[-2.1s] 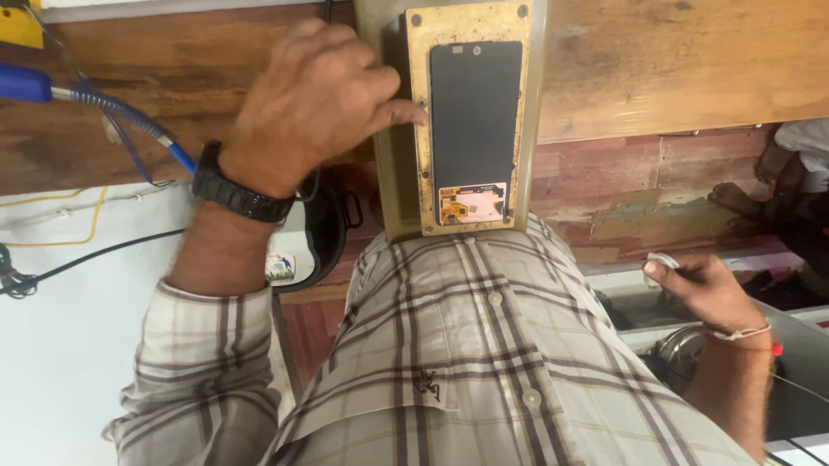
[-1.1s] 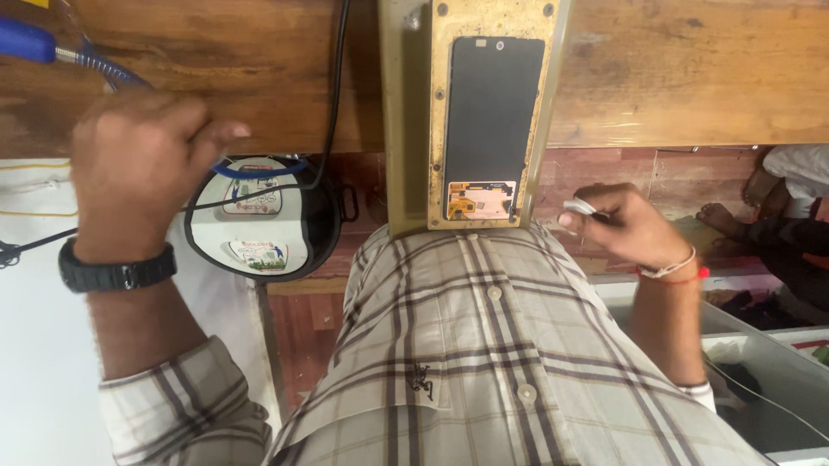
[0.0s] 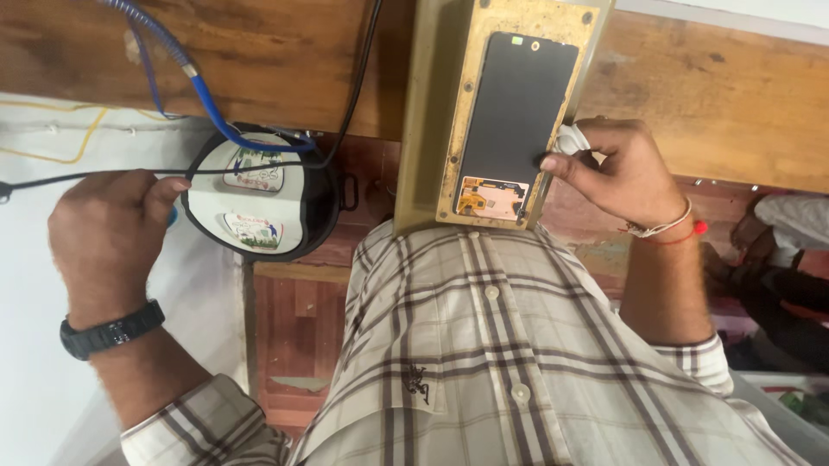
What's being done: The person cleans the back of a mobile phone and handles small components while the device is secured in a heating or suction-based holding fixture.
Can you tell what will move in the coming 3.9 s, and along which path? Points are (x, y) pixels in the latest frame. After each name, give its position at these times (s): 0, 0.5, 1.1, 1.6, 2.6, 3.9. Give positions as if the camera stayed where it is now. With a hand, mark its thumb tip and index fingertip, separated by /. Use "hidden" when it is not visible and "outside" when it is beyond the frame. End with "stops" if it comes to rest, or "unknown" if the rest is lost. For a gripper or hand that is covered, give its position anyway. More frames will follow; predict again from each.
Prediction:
white wad of cloth: (571, 138) (586, 114) (686, 59) (770, 12) (565, 93) outside
blue spool of cutting wire: (171, 215) (276, 221) (406, 229) (383, 288) (351, 370) (355, 259)
left hand: (185, 182)/(146, 210) (212, 208)/(184, 236) (404, 186)/(393, 218) (379, 236)/(377, 269) (348, 323)/(360, 352) (374, 207)/(355, 238)
right hand: (545, 163)/(551, 159) (555, 136)/(571, 129) (783, 65)/(792, 73) (723, 36)/(753, 41) (539, 119)/(548, 111) (778, 92)/(797, 108)

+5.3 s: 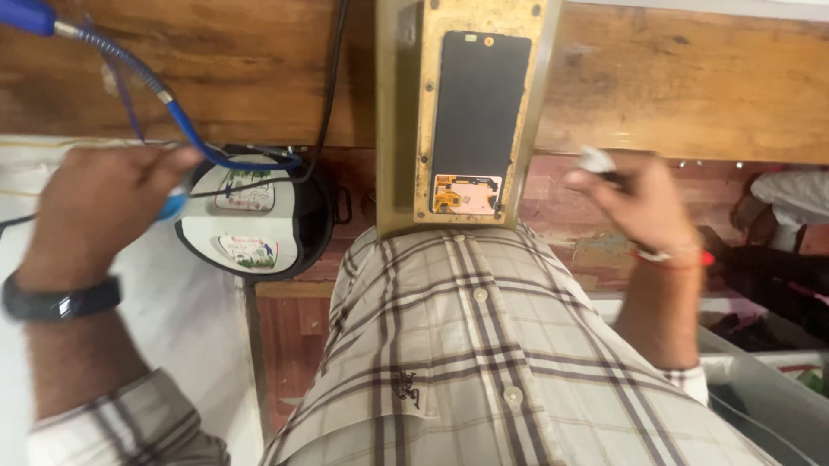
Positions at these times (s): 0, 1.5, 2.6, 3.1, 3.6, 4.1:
white wad of cloth: (596, 160) (615, 297) (682, 268) (655, 224) (604, 192) (560, 177)
blue spool of cutting wire: (171, 205) (324, 148) hidden hidden hidden hidden
left hand: (192, 162)/(169, 177) (361, 117)/(313, 125) (408, 130)/(363, 112) (331, 148)/(289, 149) (256, 171)/(211, 188) (205, 204)/(166, 230)
right hand: (575, 181)/(580, 184) (605, 311)/(598, 312) (666, 274)/(670, 289) (639, 235)/(645, 240) (588, 205)/(600, 217) (544, 197)/(566, 204)

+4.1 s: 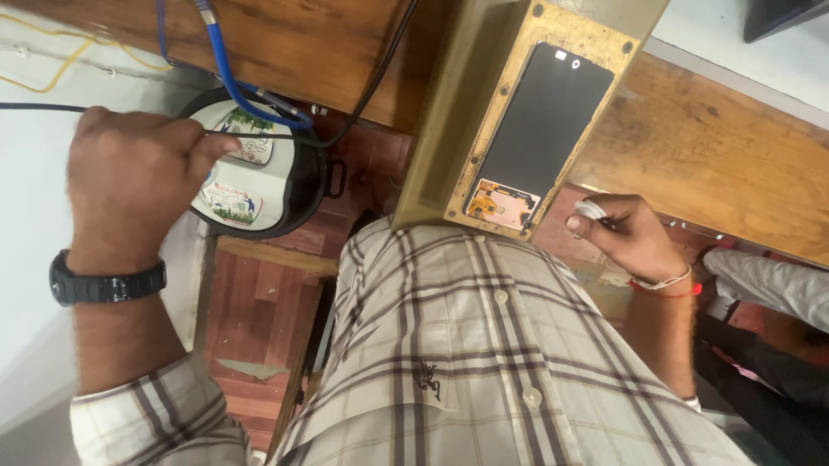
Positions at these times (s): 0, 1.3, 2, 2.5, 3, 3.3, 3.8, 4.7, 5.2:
white wad of cloth: (589, 210) (595, 162) (816, 141) (749, 111) (653, 122) (602, 134) (576, 145) (746, 160) (780, 222)
blue spool of cutting wire: hidden (200, 245) (404, 240) (359, 295) (334, 347) (319, 361) (264, 340) hidden hidden
left hand: (237, 142)/(185, 158) (208, 207)/(181, 233) (417, 196)/(396, 220) (367, 244)/(357, 263) (338, 298)/(329, 323) (320, 314)/(316, 341) (259, 299)/(258, 309) (339, 160)/(299, 176) (425, 166)/(386, 160)
right hand: (570, 225)/(587, 237) (569, 181)/(577, 175) (785, 159)/(788, 167) (716, 129)/(729, 140) (625, 139)/(644, 154) (578, 152)/(592, 162) (546, 166)/(553, 161) (709, 175)/(713, 180) (747, 226)/(750, 242)

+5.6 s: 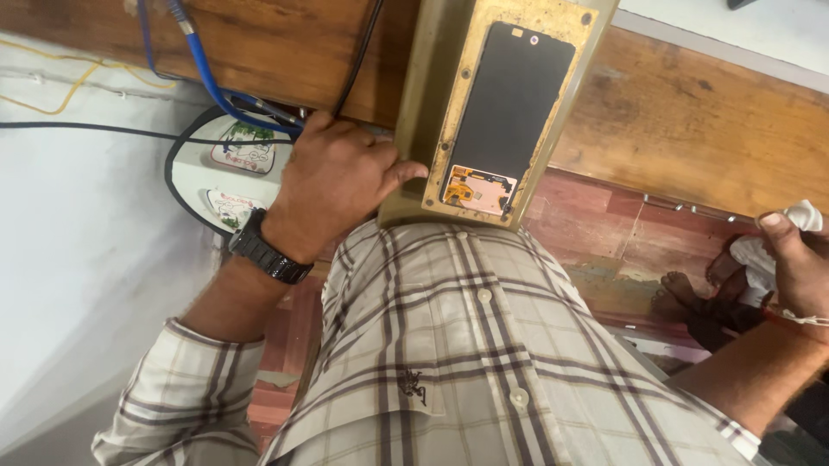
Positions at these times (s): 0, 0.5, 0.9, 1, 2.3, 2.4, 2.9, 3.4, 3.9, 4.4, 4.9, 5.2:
white wad of cloth: (803, 217) (755, 229) (584, 190) (562, 185) (601, 322) (604, 329) (613, 354) (645, 321) (623, 283) (598, 245) (561, 207) (550, 190)
blue spool of cutting wire: hidden hidden (170, 160) (149, 172) hidden hidden hidden hidden hidden hidden (189, 237) (181, 253)
left hand: (422, 174)/(382, 167) (393, 147)/(346, 141) (194, 125)/(150, 137) (173, 133)/(132, 149) (375, 128)/(334, 122) (390, 132)/(349, 126) (436, 168)/(386, 158) (426, 165)/(377, 152) (346, 158)/(304, 156) (270, 173)/(223, 188) (208, 202)/(166, 230) (194, 217)/(164, 242)
right hand: (765, 215)/(760, 236) (725, 232)/(723, 249) (570, 211)/(567, 205) (553, 209)/(551, 199) (592, 334)/(585, 332) (594, 342)/(586, 341) (609, 359)/(596, 357) (634, 329)/(633, 334) (615, 294)/(614, 297) (586, 260)/(590, 262) (549, 226)/(551, 227) (538, 213)/(527, 202)

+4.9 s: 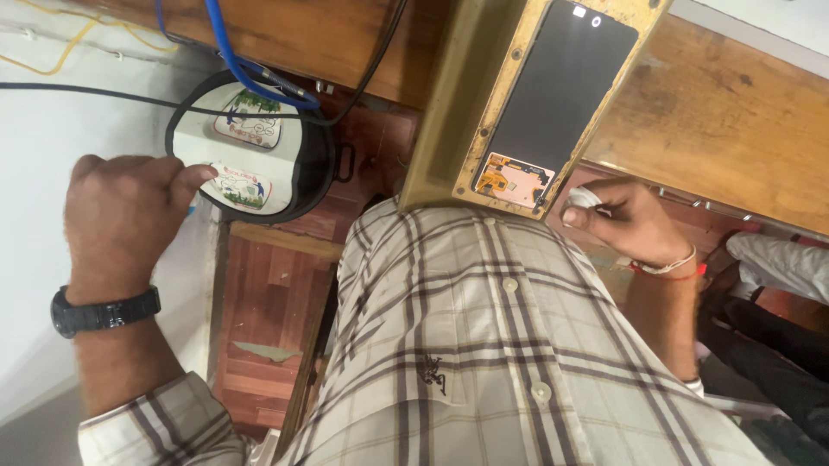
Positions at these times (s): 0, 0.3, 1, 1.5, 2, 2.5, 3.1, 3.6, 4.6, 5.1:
white wad of cloth: (583, 198) (578, 180) (594, 168) (752, 116) outside (792, 83) (697, 86) (590, 125) (798, 137) (729, 113)
blue spool of cutting wire: (190, 208) (181, 225) (205, 246) (259, 255) (314, 264) (370, 273) (369, 318) (369, 361) (371, 341) (373, 329)
left hand: (213, 172)/(165, 200) (196, 187)/(162, 212) (209, 213)/(181, 247) (324, 219)/(301, 238) (407, 192)/(381, 216) (378, 227)/(369, 243) (371, 271)/(365, 297) (364, 318)/(363, 335) (392, 233)/(383, 255) (382, 281)/(379, 300)
right hand: (568, 217)/(570, 218) (563, 204)/(552, 191) (582, 191)/(588, 185) (722, 142)/(725, 151) (820, 113)/(827, 138) (758, 102)/(767, 122) (667, 109)/(682, 116) (579, 153)/(587, 148) (778, 149)/(772, 153) (717, 134)/(717, 136)

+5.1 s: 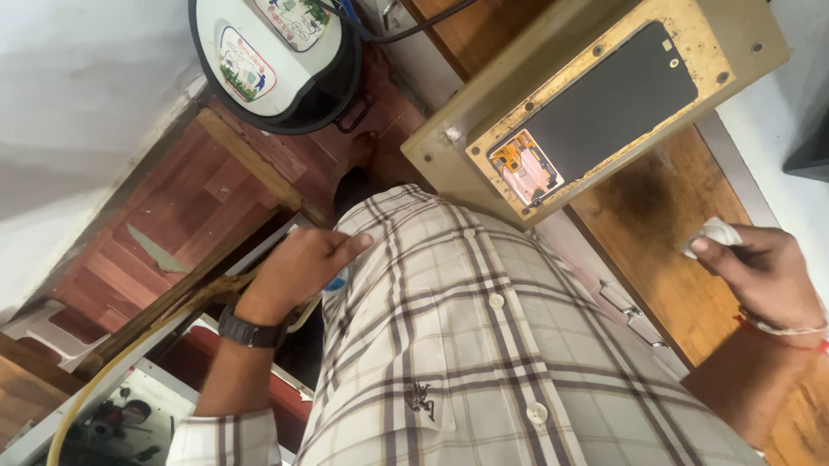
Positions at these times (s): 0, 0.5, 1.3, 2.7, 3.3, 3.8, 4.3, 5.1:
white wad of cloth: (715, 234) (625, 213) (620, 256) outside outside outside outside outside
blue spool of cutting wire: (334, 282) (300, 314) (292, 280) hidden hidden hidden hidden hidden
left hand: (369, 239)/(351, 258) (324, 273)/(314, 292) (320, 238)/(306, 250) (303, 11)/(253, 50) outside outside outside (416, 127)/(368, 147)
right hand: (700, 247)/(696, 249) (612, 230)/(611, 227) (610, 269)/(607, 269) outside outside outside outside outside

